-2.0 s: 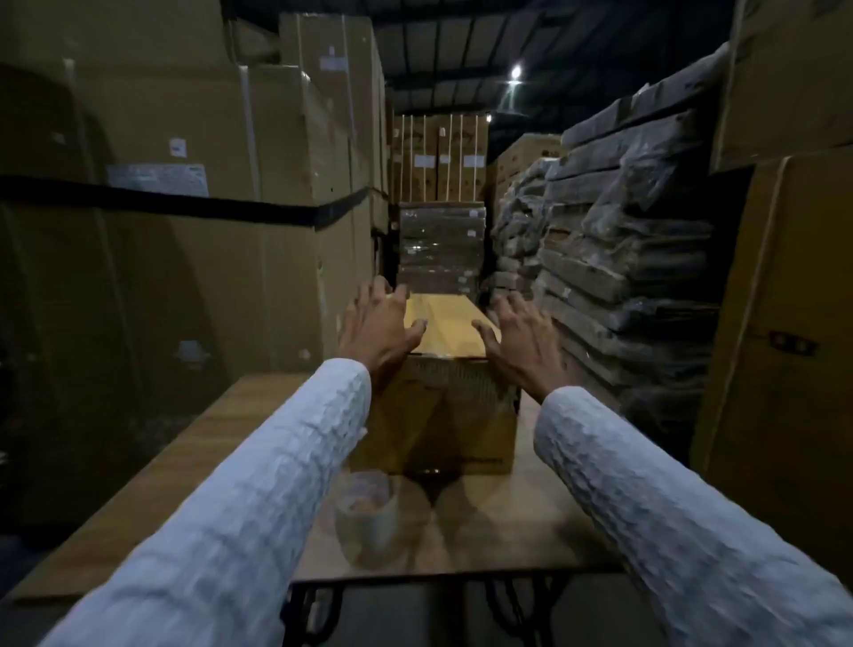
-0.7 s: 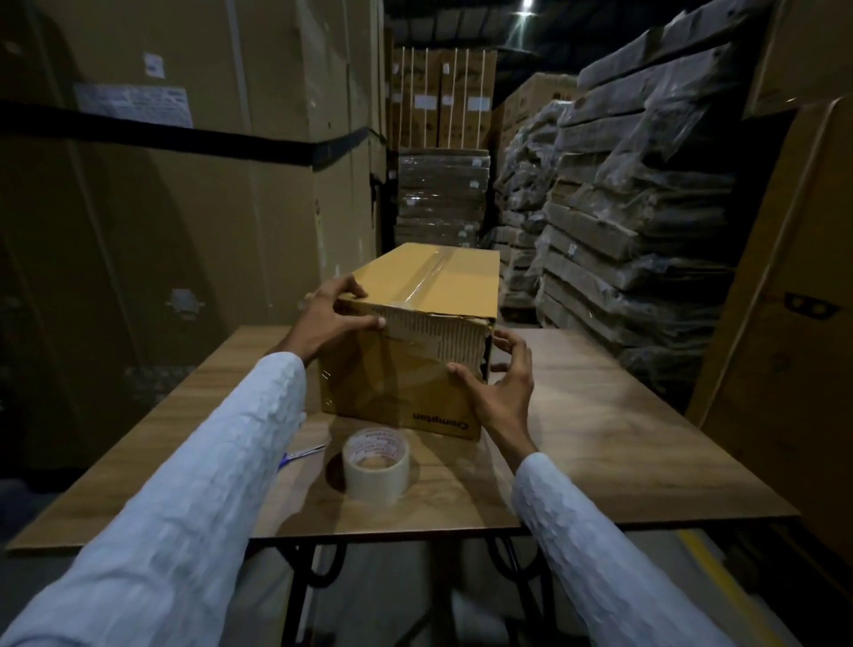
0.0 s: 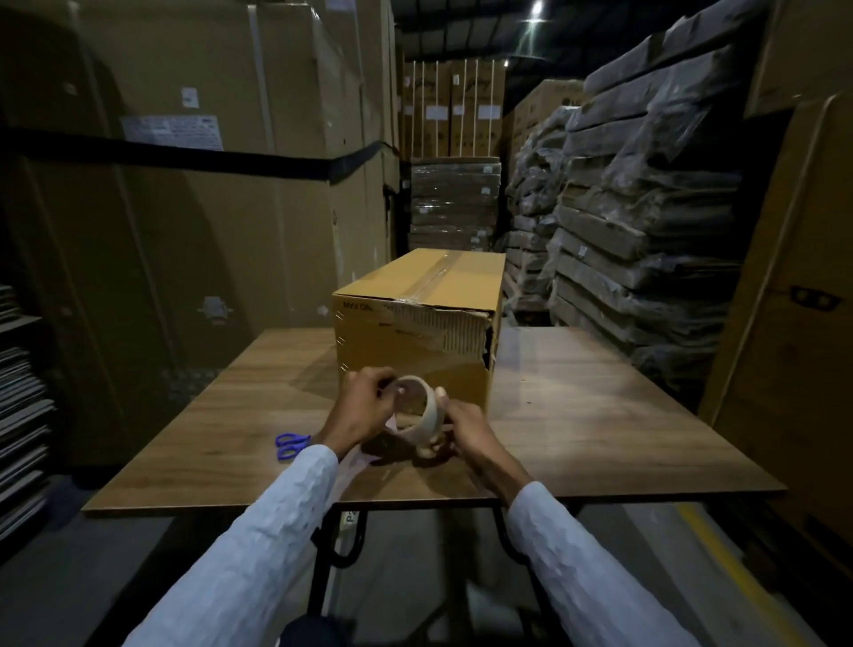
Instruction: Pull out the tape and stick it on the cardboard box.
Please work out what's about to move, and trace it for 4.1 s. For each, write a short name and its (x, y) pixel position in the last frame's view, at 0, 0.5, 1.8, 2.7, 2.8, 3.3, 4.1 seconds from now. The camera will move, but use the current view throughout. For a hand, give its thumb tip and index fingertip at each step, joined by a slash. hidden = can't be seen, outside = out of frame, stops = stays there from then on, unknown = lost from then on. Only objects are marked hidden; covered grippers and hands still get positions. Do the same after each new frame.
left hand: (397, 390)/(405, 385) (406, 391)/(415, 371) (413, 398)/(417, 394) (413, 396)/(416, 403) (415, 395)/(419, 401) (407, 396)/(404, 409) (405, 399)/(407, 409)
right hand: (437, 390)/(420, 406) (429, 387)/(418, 391) (426, 391)/(420, 398) (425, 404)/(420, 389) (427, 407)/(422, 391) (426, 405)/(421, 393) (421, 409)/(417, 392)

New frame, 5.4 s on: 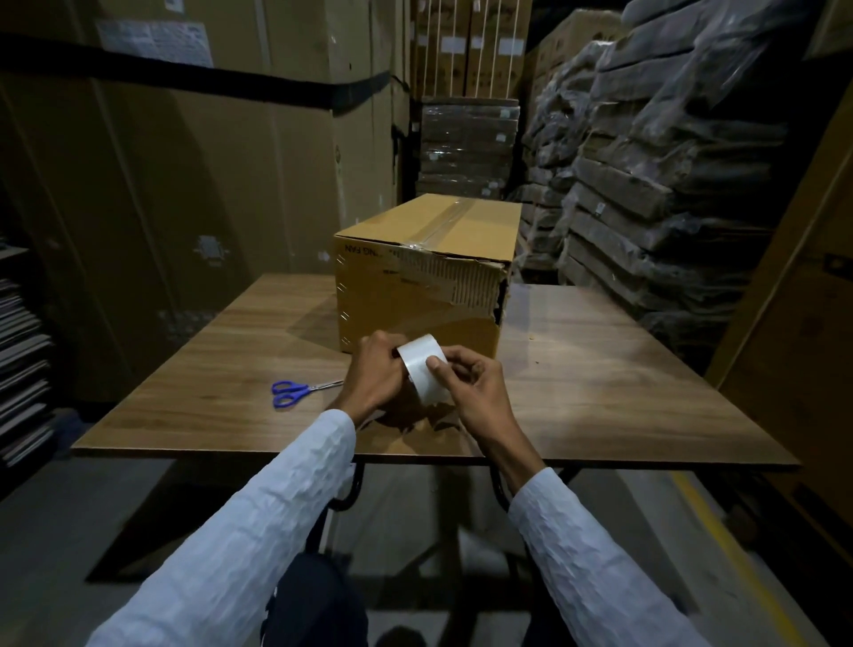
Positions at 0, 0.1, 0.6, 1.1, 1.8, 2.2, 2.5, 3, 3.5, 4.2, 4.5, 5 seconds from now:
roll of clear tape: (422, 370) (422, 369) (422, 361) (425, 375) (432, 370) (429, 375) (430, 375) (430, 378) (426, 378) (432, 384) (422, 380) (423, 379)
left hand: (412, 355)/(411, 369) (414, 357)/(411, 372) (410, 357)/(419, 367) (412, 365)/(410, 381) (416, 357)/(422, 362) (427, 365)/(421, 378) (425, 367)/(421, 380) (417, 368)/(413, 379) stops
right hand: (432, 359)/(430, 353) (431, 360)/(428, 353) (434, 362)/(432, 351) (433, 371)/(428, 360) (436, 366)/(437, 355) (434, 376)/(433, 356) (439, 375)/(432, 355) (449, 381)/(442, 384) (443, 377)/(428, 375) (452, 384)/(437, 384) (450, 375)/(448, 356) (447, 371)/(444, 360)

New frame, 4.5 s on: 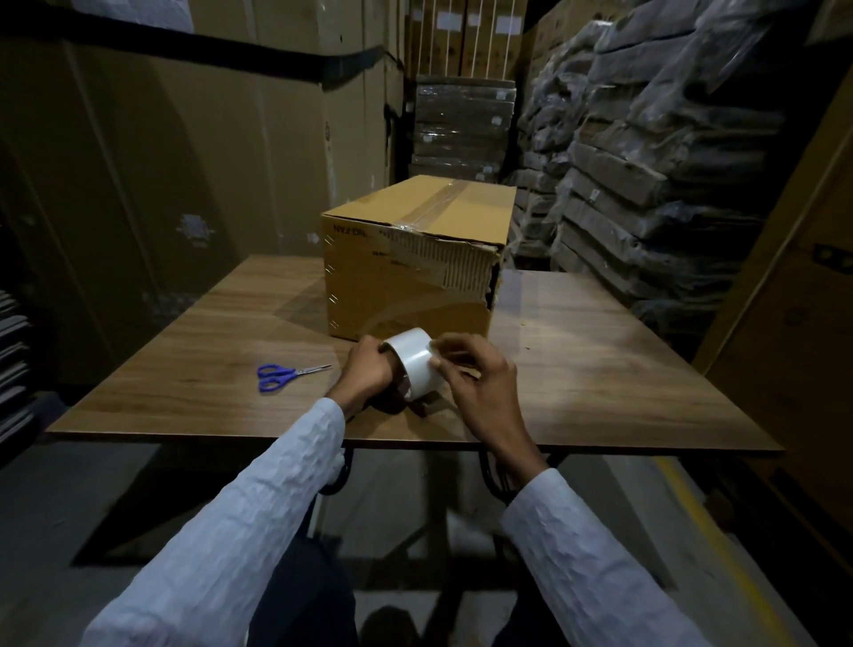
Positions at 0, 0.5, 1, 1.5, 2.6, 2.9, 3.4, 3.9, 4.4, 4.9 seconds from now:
roll of clear tape: (412, 364) (413, 364) (418, 360) (423, 355) (426, 352) (413, 340) (408, 357) (407, 357) stops
strip of clear tape: hidden hidden hidden hidden hidden hidden (411, 316) (414, 309) (413, 300) (414, 292)
left hand: (401, 356)/(400, 362) (403, 350)/(407, 360) (407, 348)/(408, 360) (405, 345)/(402, 362) (410, 330)/(390, 323) (427, 345)/(425, 344) (408, 339)/(409, 356) (409, 334)/(416, 348) (408, 338)/(416, 350) (405, 342)/(414, 350)
right hand: (440, 359)/(439, 340) (437, 355)/(435, 345) (440, 370)/(443, 340) (444, 336)/(447, 332) (449, 339)/(442, 327) (437, 332)/(435, 321) (411, 309)/(416, 313) (420, 292)/(416, 293) (416, 269)/(421, 267) (419, 252)/(425, 250)

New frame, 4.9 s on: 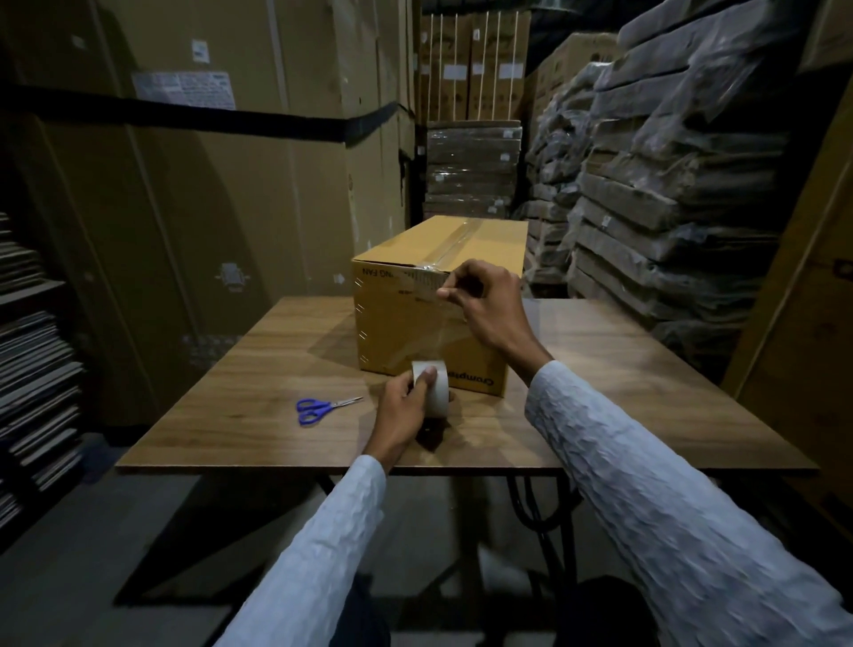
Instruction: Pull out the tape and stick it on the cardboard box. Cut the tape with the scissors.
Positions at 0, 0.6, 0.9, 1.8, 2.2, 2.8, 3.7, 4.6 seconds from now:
blue-handled scissors: (323, 408) (323, 408) (323, 408) (324, 407) (318, 407) (370, 379) (402, 366) (404, 363)
left hand: (432, 373)/(440, 380) (430, 369)/(437, 382) (427, 363)/(433, 377) (316, 404)/(313, 400) (303, 411)/(296, 408) (368, 406)/(354, 393) (394, 380)/(382, 369) (393, 368)/(387, 359)
right hand: (442, 290)/(447, 288) (437, 288)/(443, 285) (435, 286)/(440, 281) (428, 284)/(432, 277) (430, 286)/(434, 279) (436, 284)/(440, 278) stops

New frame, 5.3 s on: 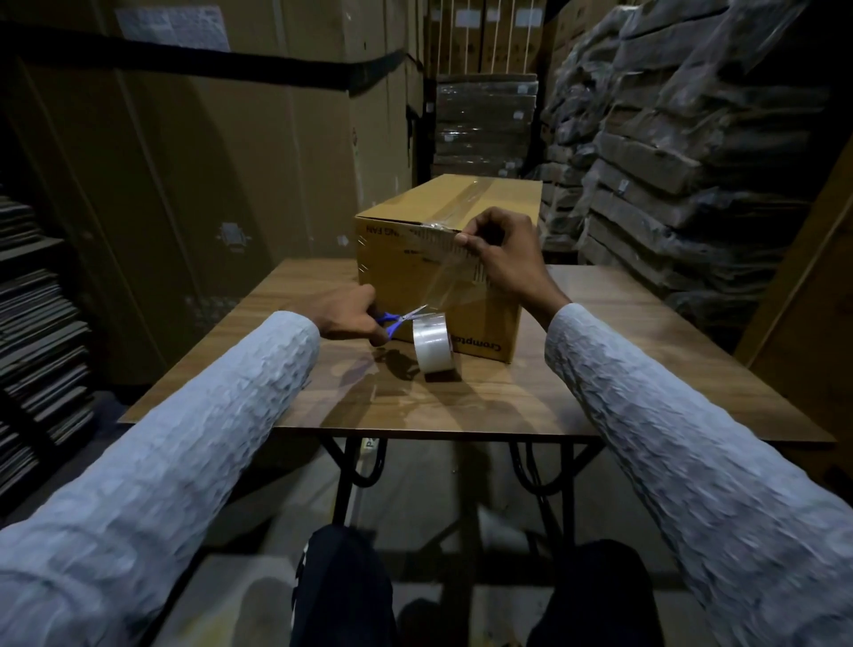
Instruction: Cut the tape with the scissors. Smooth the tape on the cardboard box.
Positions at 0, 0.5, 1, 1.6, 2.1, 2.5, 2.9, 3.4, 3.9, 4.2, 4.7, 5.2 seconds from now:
roll of clear tape: (432, 343) (442, 351) (447, 357) (397, 370) stops
blue-handled scissors: (397, 320) (347, 355) (349, 364) stops
strip of clear tape: (449, 276) (464, 271) (488, 263) (505, 264) (530, 276) (534, 278) (545, 295) (525, 267) (537, 269) stops
left hand: (383, 342)/(376, 331) (338, 363)/(339, 356) (433, 353)/(449, 322) (409, 344)/(427, 311) (545, 351)/(529, 291) (541, 330)/(531, 297) (543, 312)/(530, 298) (492, 255)/(488, 262) (504, 253)/(494, 255) (496, 255)/(489, 247) (494, 251)/(485, 243) (502, 246)/(451, 212)
right hand: (460, 235)/(463, 231) (469, 220)/(473, 221) (493, 205)/(495, 205) (533, 224)/(531, 226) (536, 245)/(535, 253) (547, 248)/(542, 254) (557, 254)/(554, 261) (558, 265)/(556, 267) (567, 277)/(575, 277) stops

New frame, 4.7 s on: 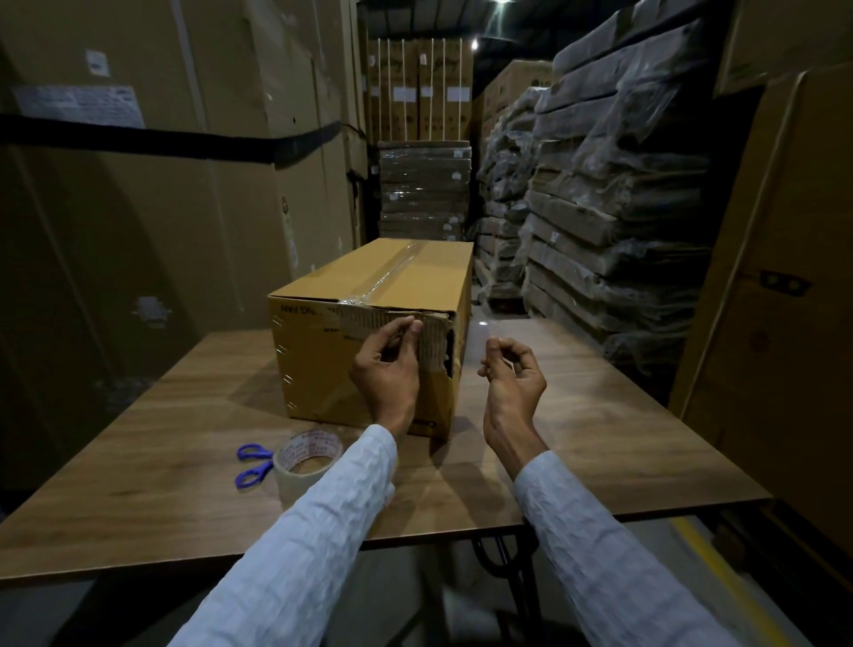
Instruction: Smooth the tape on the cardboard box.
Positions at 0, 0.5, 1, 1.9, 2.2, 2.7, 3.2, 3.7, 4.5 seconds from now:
left hand: (415, 327)/(406, 318) (423, 320)/(367, 289) (433, 322)/(423, 296) (436, 338)/(423, 303) (437, 338)/(424, 303) (436, 330)/(423, 305) (440, 324)/(423, 308) (432, 338)/(422, 306) (433, 300)/(421, 314)
right hand: (488, 344)/(494, 345) (490, 342)/(495, 345) (491, 341)/(495, 343) (461, 327)/(464, 329) (456, 330)/(469, 321) (450, 316)/(445, 298) (453, 325)/(447, 302) (452, 331)/(448, 301) (469, 272)/(447, 297)

